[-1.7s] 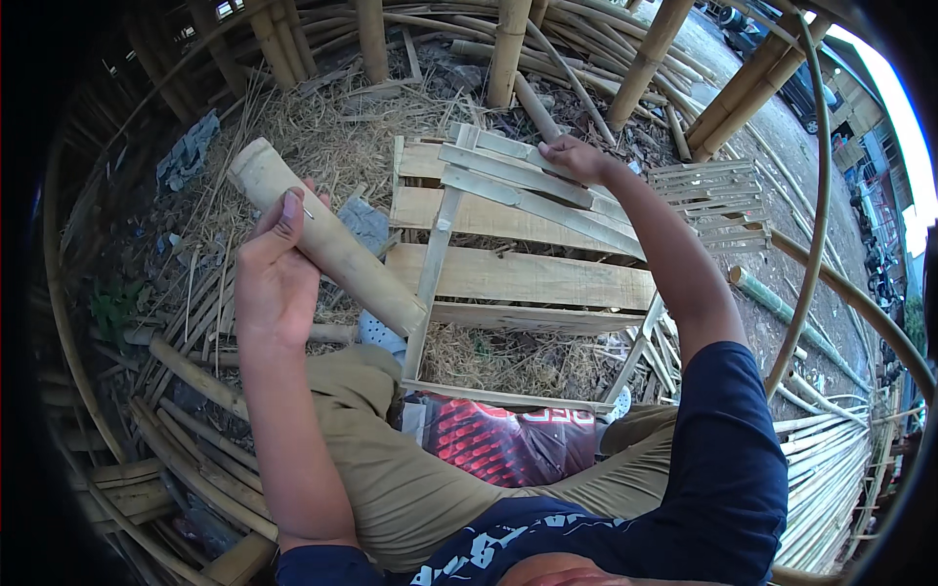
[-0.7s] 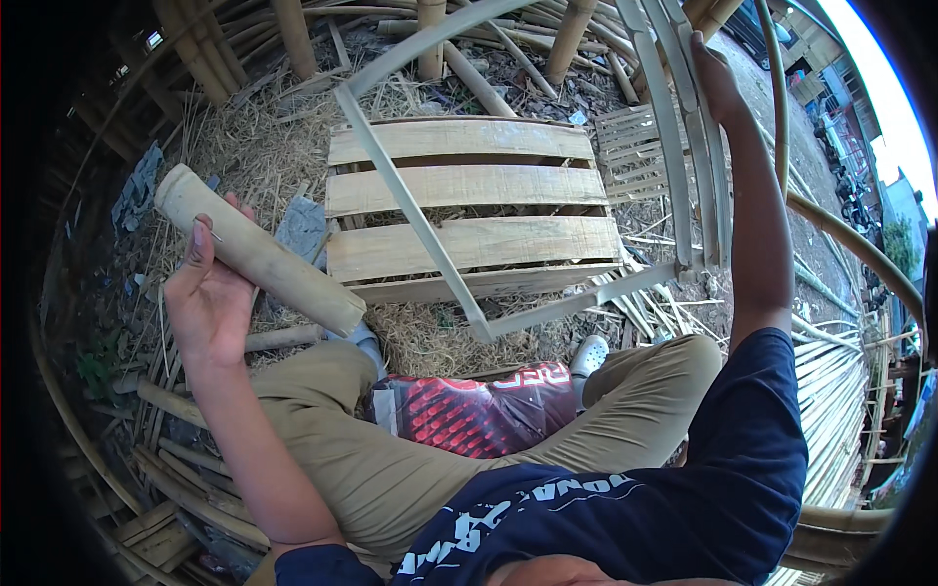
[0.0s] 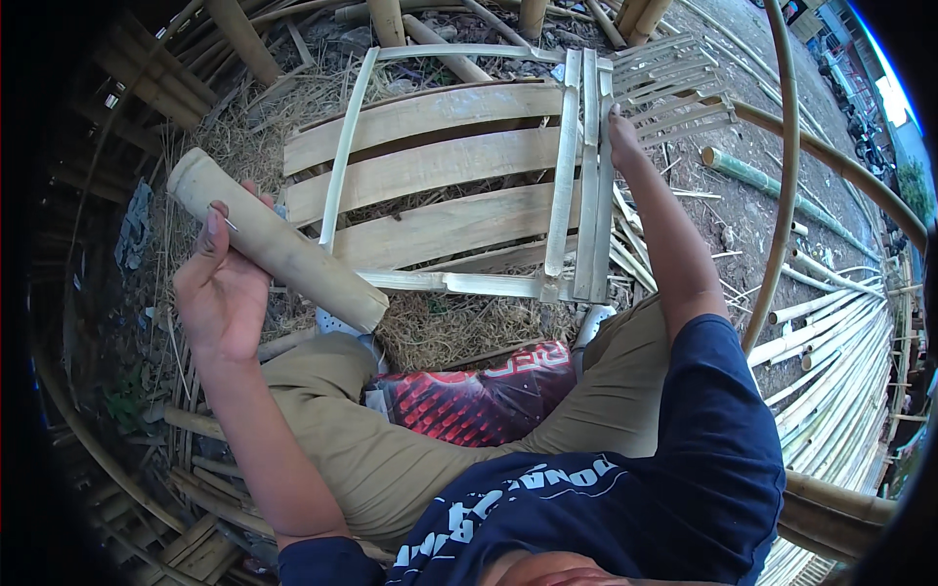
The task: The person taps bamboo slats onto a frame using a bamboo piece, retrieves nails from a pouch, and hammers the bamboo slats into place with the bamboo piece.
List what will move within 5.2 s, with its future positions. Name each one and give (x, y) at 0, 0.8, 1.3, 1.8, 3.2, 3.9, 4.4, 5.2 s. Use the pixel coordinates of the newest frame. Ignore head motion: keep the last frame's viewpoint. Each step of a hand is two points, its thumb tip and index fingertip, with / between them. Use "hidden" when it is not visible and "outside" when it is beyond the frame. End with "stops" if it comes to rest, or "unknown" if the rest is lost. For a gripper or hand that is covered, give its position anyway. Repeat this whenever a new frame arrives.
short thick bamboo tube: (278, 248) (360, 185) (387, 183) (382, 190) (219, 315) (250, 349) (426, 338) (617, 160)
rectangular bamboo frame with three slats: (469, 170) (451, 177) (446, 165) (417, 155) (398, 164) (405, 155) (390, 163) (390, 163)
small metal nail: (230, 224) (325, 163) (363, 159) (356, 172) (185, 324) hidden hidden (503, 166)
left hand: (203, 218)/(224, 196) (293, 143)/(322, 130) (338, 131)/(358, 120) (337, 141)/(351, 129) (184, 342)/(190, 314) (240, 329)/(251, 315) (400, 307)/(424, 286) (500, 163)/(497, 157)
right hand: (611, 103)/(596, 115) (561, 207)/(594, 197) (568, 237)/(585, 220) (548, 191)/(556, 173) (543, 152)/(540, 128) (557, 132)/(561, 110) (469, 405)/(443, 348) (633, 216)/(628, 199)

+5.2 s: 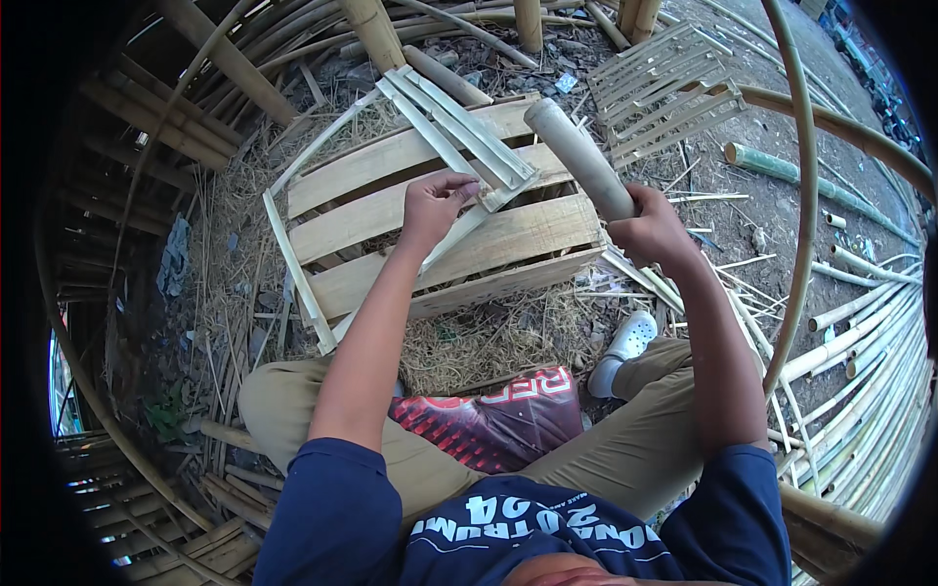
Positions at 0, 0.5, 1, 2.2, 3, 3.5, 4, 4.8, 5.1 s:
short thick bamboo tube: (591, 170) (573, 183) (564, 197) (545, 201) (540, 193) (539, 221) (542, 211) (552, 195) (532, 221)
small metal nail: (478, 192) (484, 211) (484, 212) hidden hidden hidden hidden hidden hidden
left hand: (473, 189)/(471, 184) (486, 204)/(484, 195) (484, 206)/(481, 196) (492, 210)/(488, 201) (492, 209)/(486, 200) (494, 211)/(485, 203) (494, 209)/(487, 200) (494, 218)/(489, 184) (493, 219)/(485, 181)
right hand: (612, 230)/(611, 211) (592, 231)/(594, 217) (587, 243)/(596, 221) (569, 249)/(587, 230) (567, 243)/(587, 225) (563, 257)/(582, 236) (567, 250)/(586, 234) (573, 242)/(593, 227) (559, 259)/(578, 243)

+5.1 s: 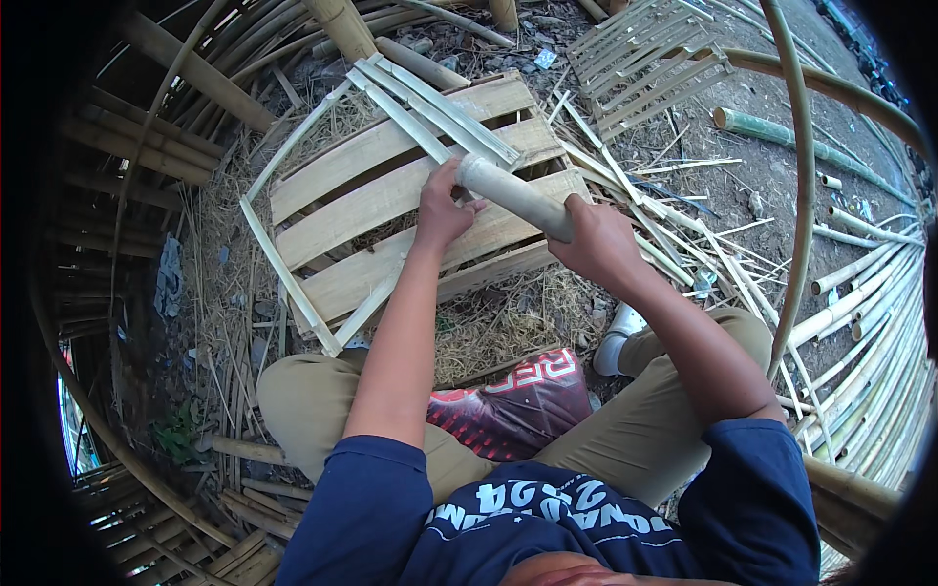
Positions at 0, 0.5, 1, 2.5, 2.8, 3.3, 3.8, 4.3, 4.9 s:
short thick bamboo tube: (523, 202) (528, 199) (533, 189) (536, 179) (526, 193) (531, 185) (526, 200) (546, 181) (526, 202)
left hand: (483, 203)/(471, 165) (482, 204)/(463, 153) (460, 207)/(453, 159) (479, 203)/(461, 156) (452, 191)/(454, 155) (443, 197)/(457, 157) (466, 193)/(458, 155) unknown
right hand: (555, 240)/(573, 222) (558, 239)/(574, 221) (558, 234)/(577, 218) (561, 226)/(581, 211) (554, 237)/(572, 220) (548, 232)/(570, 213) (545, 245)/(566, 231) (542, 229)/(562, 226) (533, 243)/(553, 237)

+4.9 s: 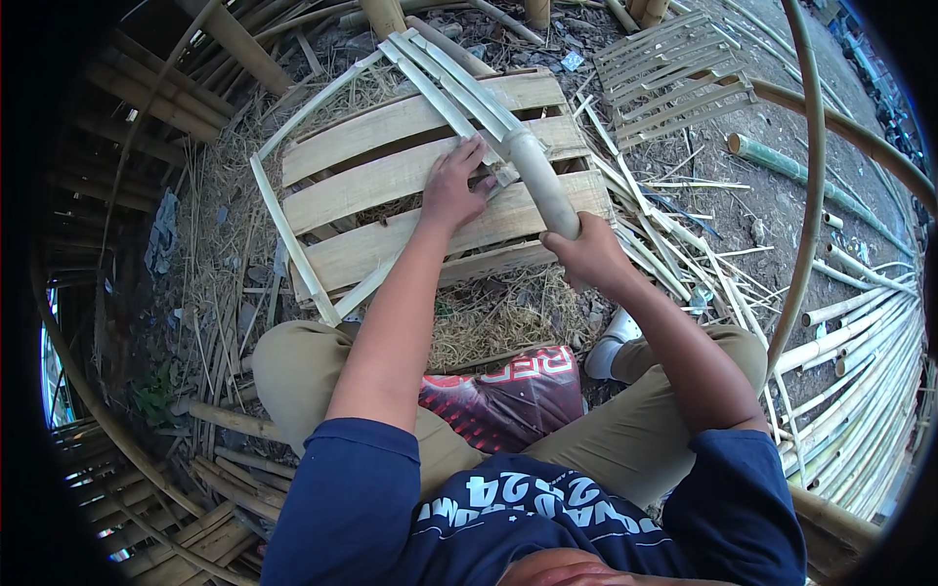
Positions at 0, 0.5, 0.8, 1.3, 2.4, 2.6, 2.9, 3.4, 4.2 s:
short thick bamboo tube: (548, 196) (540, 198) (556, 176) (554, 197) (557, 199) (559, 177) (552, 195) (544, 195) (549, 224)
left hand: (489, 179)/(486, 142) (474, 172)/(485, 140) (466, 175)/(484, 143) stops
right hand: (551, 237)/(569, 235) (553, 246)/(578, 231) (561, 231)/(587, 220) (570, 242)/(593, 229) (568, 237)/(592, 226) (574, 223)/(600, 212) (564, 235)/(590, 227) (565, 227)/(589, 221) (553, 271)/(577, 264)

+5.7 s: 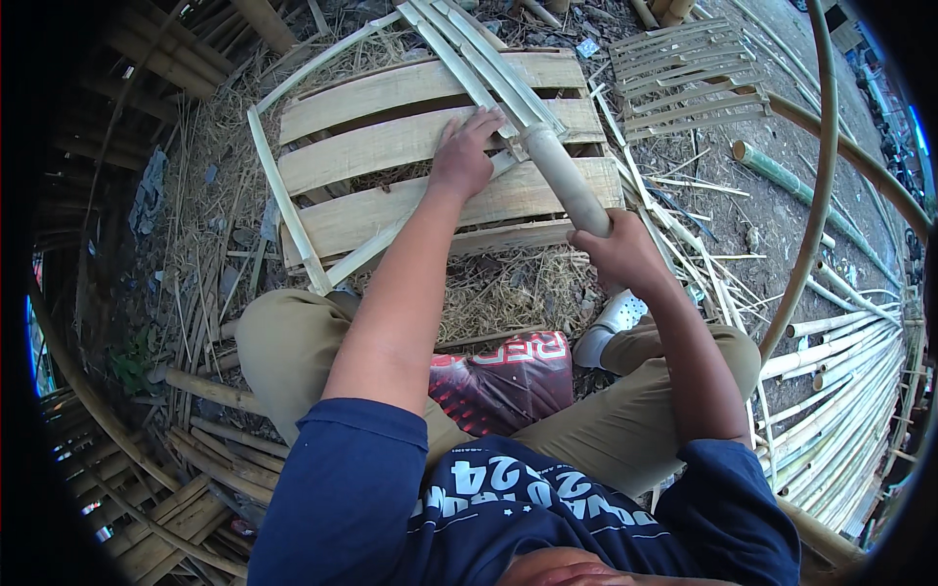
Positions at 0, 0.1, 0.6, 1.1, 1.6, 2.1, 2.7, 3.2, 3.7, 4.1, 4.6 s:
short thick bamboo tube: (570, 188) (584, 171) (559, 180) (564, 159) (566, 153) (564, 174) (572, 157) (563, 167) (561, 176) (600, 138) (564, 168)
right hand: (575, 239)/(592, 238) (580, 227)/(601, 225) (567, 226)/(596, 218) (577, 213)/(601, 207) (576, 204)/(600, 201) (568, 224)/(595, 218) (575, 216)/(602, 210) (569, 218)/(596, 212) (570, 228)/(595, 220) (585, 201)/(609, 200) (570, 224)/(598, 218)

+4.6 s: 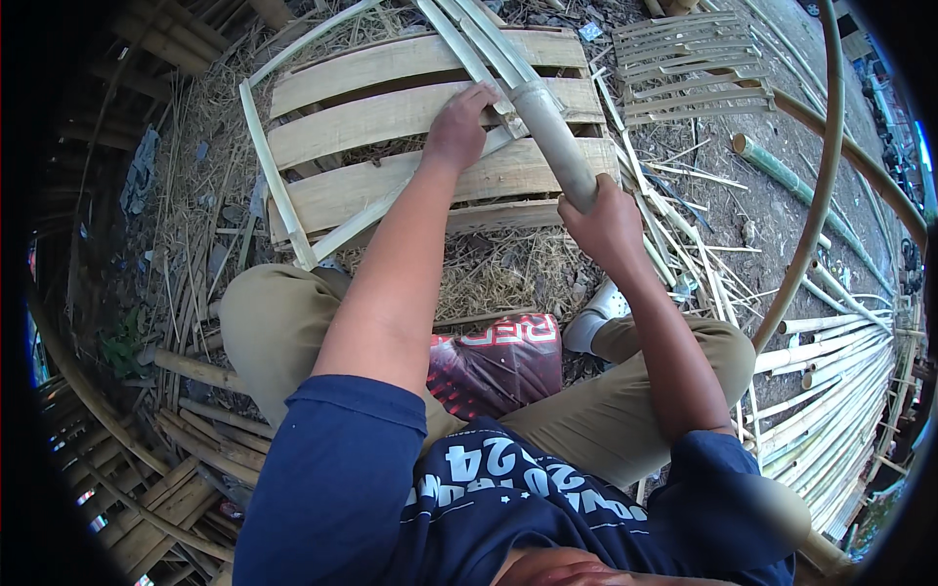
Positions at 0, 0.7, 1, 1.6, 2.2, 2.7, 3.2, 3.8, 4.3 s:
short thick bamboo tube: (561, 148) (560, 156) (587, 121) (561, 150) (561, 157) (574, 164) (565, 152) (552, 163) (574, 154)
right hand: (565, 205)/(594, 200) (570, 206)/(595, 199) (576, 181)/(601, 178) (564, 207)/(592, 203) (565, 206)/(592, 204) (582, 196)/(608, 196) (562, 207)/(592, 205) (558, 215)/(589, 211) (542, 192)/(558, 204)

